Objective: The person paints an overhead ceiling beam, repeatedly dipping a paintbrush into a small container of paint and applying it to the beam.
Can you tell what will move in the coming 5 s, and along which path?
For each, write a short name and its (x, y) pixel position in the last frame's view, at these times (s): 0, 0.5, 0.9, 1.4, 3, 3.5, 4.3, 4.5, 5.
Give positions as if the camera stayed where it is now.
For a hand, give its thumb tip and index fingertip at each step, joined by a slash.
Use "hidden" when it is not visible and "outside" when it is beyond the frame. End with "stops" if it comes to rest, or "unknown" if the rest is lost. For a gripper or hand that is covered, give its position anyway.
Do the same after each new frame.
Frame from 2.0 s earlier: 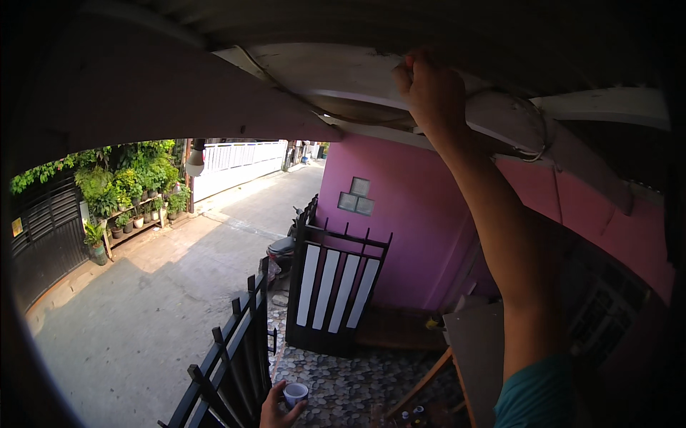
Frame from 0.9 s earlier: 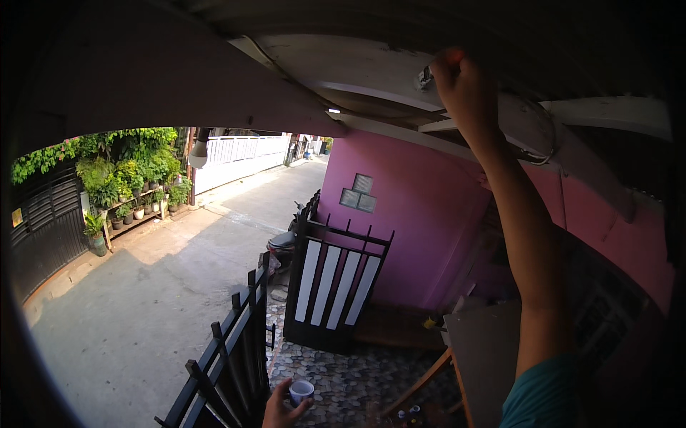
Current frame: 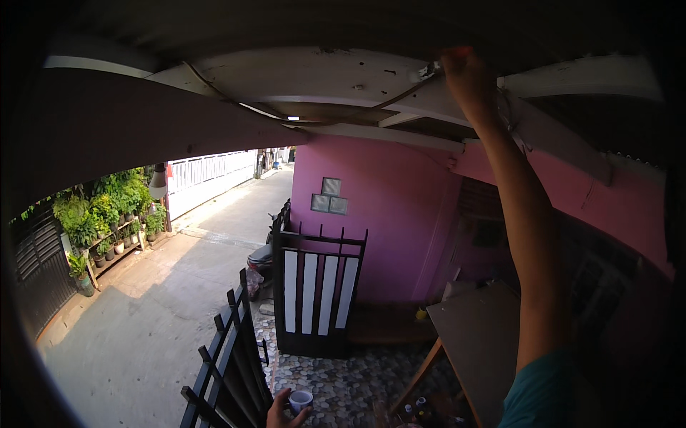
paintbrush with orange handle: (442, 64) (480, 72) (455, 97) (444, 98) (513, 85) (540, 89) (392, 364) (377, 372) (380, 375)
small paint can: (300, 401) (311, 401) (312, 399) (315, 399) (320, 397) (322, 394) (355, 371) (358, 375) (361, 380)
left hand: (309, 411)/(290, 390) (319, 411)/(302, 388) (319, 408)/(304, 386) (322, 407)/(307, 386) (326, 408)/(312, 385) (325, 404)/(311, 381) (361, 387)/(339, 348) (363, 391)/(343, 352) (366, 395)/(346, 358)
right hand: (439, 51)/(444, 54) (491, 63)/(486, 69) (471, 98)/(465, 98) (460, 105)/(456, 104) (520, 85)/(515, 88) (544, 90)/(543, 89) (395, 371)/(394, 361) (380, 380)/(379, 369) (381, 380)/(380, 373)

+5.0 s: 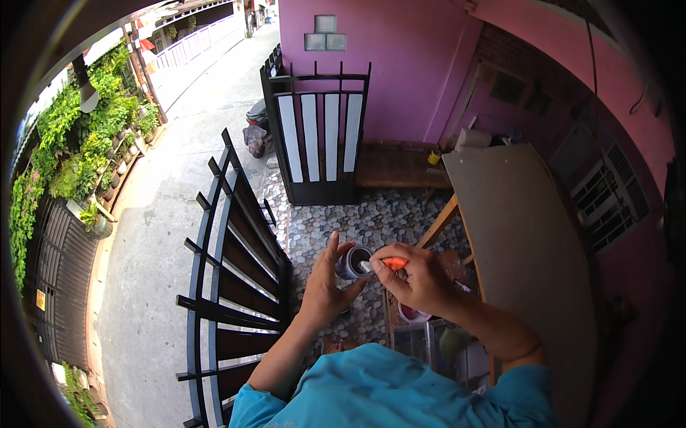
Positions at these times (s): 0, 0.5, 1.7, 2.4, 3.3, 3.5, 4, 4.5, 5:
paintbrush with orange handle: (377, 264) (410, 240) hidden hidden hidden hidden hidden hidden hidden
small paint can: (355, 262) (356, 256) (326, 276) stops
left hand: (363, 281)/(334, 232) (367, 274)/(330, 224) (337, 290)/(303, 250) (328, 287)/(296, 255) (337, 290)/(307, 255) stops
right hand: (378, 271)/(377, 260) (437, 229)/(425, 233) unknown

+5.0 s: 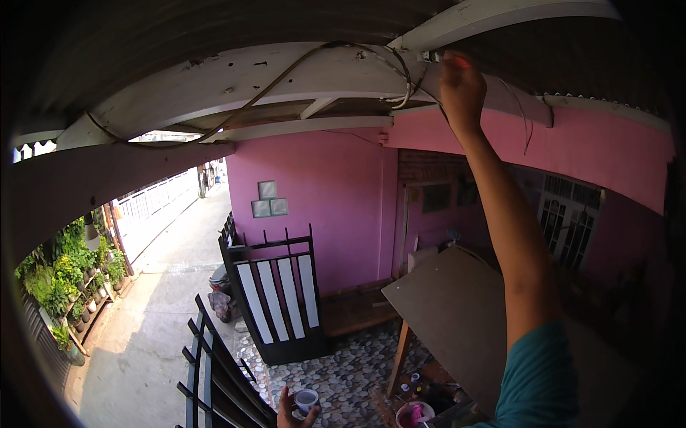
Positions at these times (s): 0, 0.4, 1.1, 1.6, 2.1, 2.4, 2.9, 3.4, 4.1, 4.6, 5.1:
paintbrush with orange handle: (441, 59) (379, 94) (383, 96) (380, 86) (337, 73) (326, 77) (332, 75) (374, 83) (395, 112) (443, 113) (452, 110)
right hand: (444, 58)/(445, 57) (375, 115)/(377, 99) (377, 112)/(381, 99) (374, 99)/(377, 86) (340, 89)/(341, 80) (337, 99)/(336, 95) (340, 94)/(340, 87) (360, 103)/(365, 88) (393, 127)/(399, 112) (455, 114)/(445, 115) (463, 110)/(455, 110)

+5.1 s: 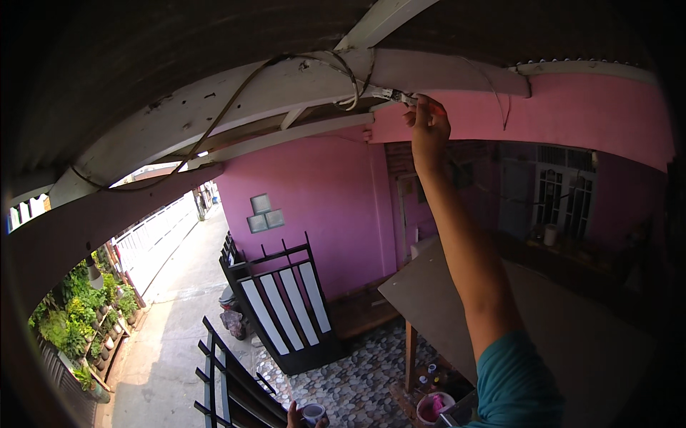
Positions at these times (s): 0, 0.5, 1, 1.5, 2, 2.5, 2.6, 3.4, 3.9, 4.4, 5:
paintbrush with orange handle: (408, 100) (407, 78) (420, 79) (449, 60) (429, 55) (427, 76) (437, 78) (384, 268) (371, 336) (344, 371) (334, 374)
small paint can: (313, 414) (314, 412) (314, 410) (312, 410) (311, 412) (317, 412) (318, 413) (340, 402) (316, 381) (317, 380) (324, 382)
left hand: (319, 423)/(293, 402) (320, 421)/(299, 400) (324, 420)/(294, 399) (323, 420)/(292, 399) (323, 420)/(292, 401) (327, 420)/(299, 400) (326, 420)/(297, 400) (348, 407)/(321, 386) (331, 389)/(307, 371) (329, 391)/(306, 371) (336, 393)/(315, 374)
right hand: (419, 98)/(413, 98) (423, 78)/(418, 77) (419, 78)/(420, 77) (451, 55)/(449, 62) (435, 44)/(435, 48) (433, 69)/(427, 73) (439, 74)/(438, 74) (404, 266)/(396, 264) (394, 329)/(391, 327) (354, 370)/(354, 362) (336, 377)/(335, 370)

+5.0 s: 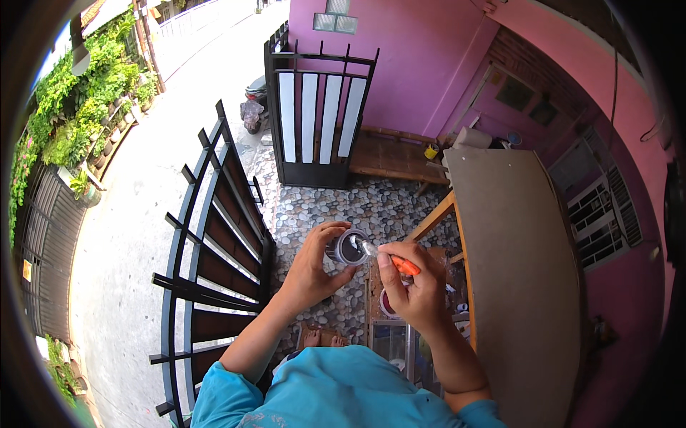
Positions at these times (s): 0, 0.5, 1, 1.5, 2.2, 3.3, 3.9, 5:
paintbrush with orange handle: (381, 255) (409, 240) (521, 172) hidden hidden hidden hidden hidden
small paint can: (349, 247) (348, 239) (344, 240) (318, 257) (314, 257) (312, 280) (315, 279) (307, 278)
left hand: (354, 268)/(344, 232) (358, 260)/(341, 224) (352, 259)/(336, 226) (329, 275)/(310, 238) (325, 273)/(307, 240) (323, 295)/(302, 266) (327, 295)/(308, 267) (317, 293)/(302, 264)
right hand: (381, 260)/(385, 250) (442, 238)/(433, 238) (544, 203)/(538, 197) unknown

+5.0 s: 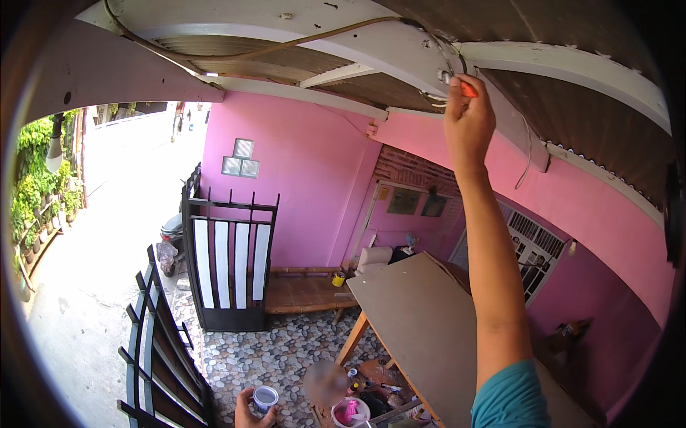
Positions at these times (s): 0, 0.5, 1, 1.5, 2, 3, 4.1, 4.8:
paintbrush with orange handle: (453, 81) (414, 46) (324, 206) (271, 353) (256, 372) (237, 374) (253, 203) outside
small paint can: (264, 400) (256, 406) (239, 401) (226, 393) (210, 382) (216, 396) (193, 398) outside
left hand: (276, 410)/(256, 390) (266, 415)/(244, 395) (256, 410)/(229, 391) (243, 400)/(213, 380) (228, 396)/(198, 372) (233, 403)/(205, 385) (213, 406)/(177, 388) outside/(184, 419)
right hand: (456, 81)/(460, 78) (415, 48)/(423, 44) (350, 187)/(343, 193) (280, 345)/(278, 342) (265, 370)/(263, 364) (236, 367)/(235, 367) (297, 203)/(282, 201) outside

